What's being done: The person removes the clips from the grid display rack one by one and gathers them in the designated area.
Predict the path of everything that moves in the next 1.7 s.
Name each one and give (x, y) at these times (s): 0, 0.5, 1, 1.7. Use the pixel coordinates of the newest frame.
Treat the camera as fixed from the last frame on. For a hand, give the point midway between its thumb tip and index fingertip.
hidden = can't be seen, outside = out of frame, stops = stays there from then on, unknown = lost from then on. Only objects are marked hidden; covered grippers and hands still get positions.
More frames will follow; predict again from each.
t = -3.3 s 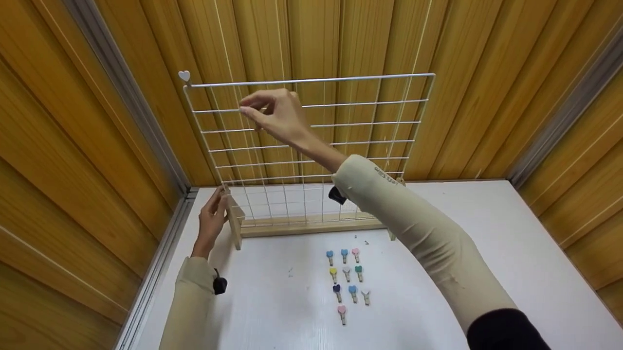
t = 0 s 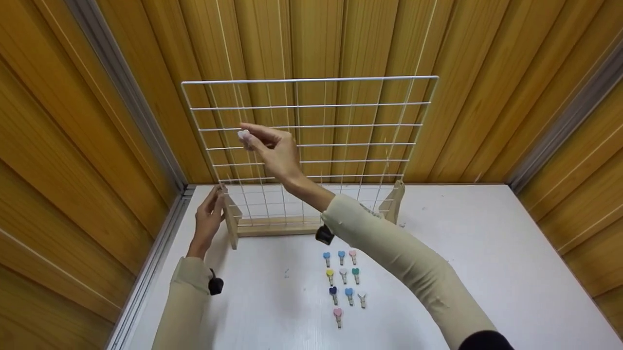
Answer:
white heart-shaped clip: (244, 136) (290, 180) (307, 224) (340, 270)
right hand: (247, 135) (293, 179) (311, 225) (342, 271)

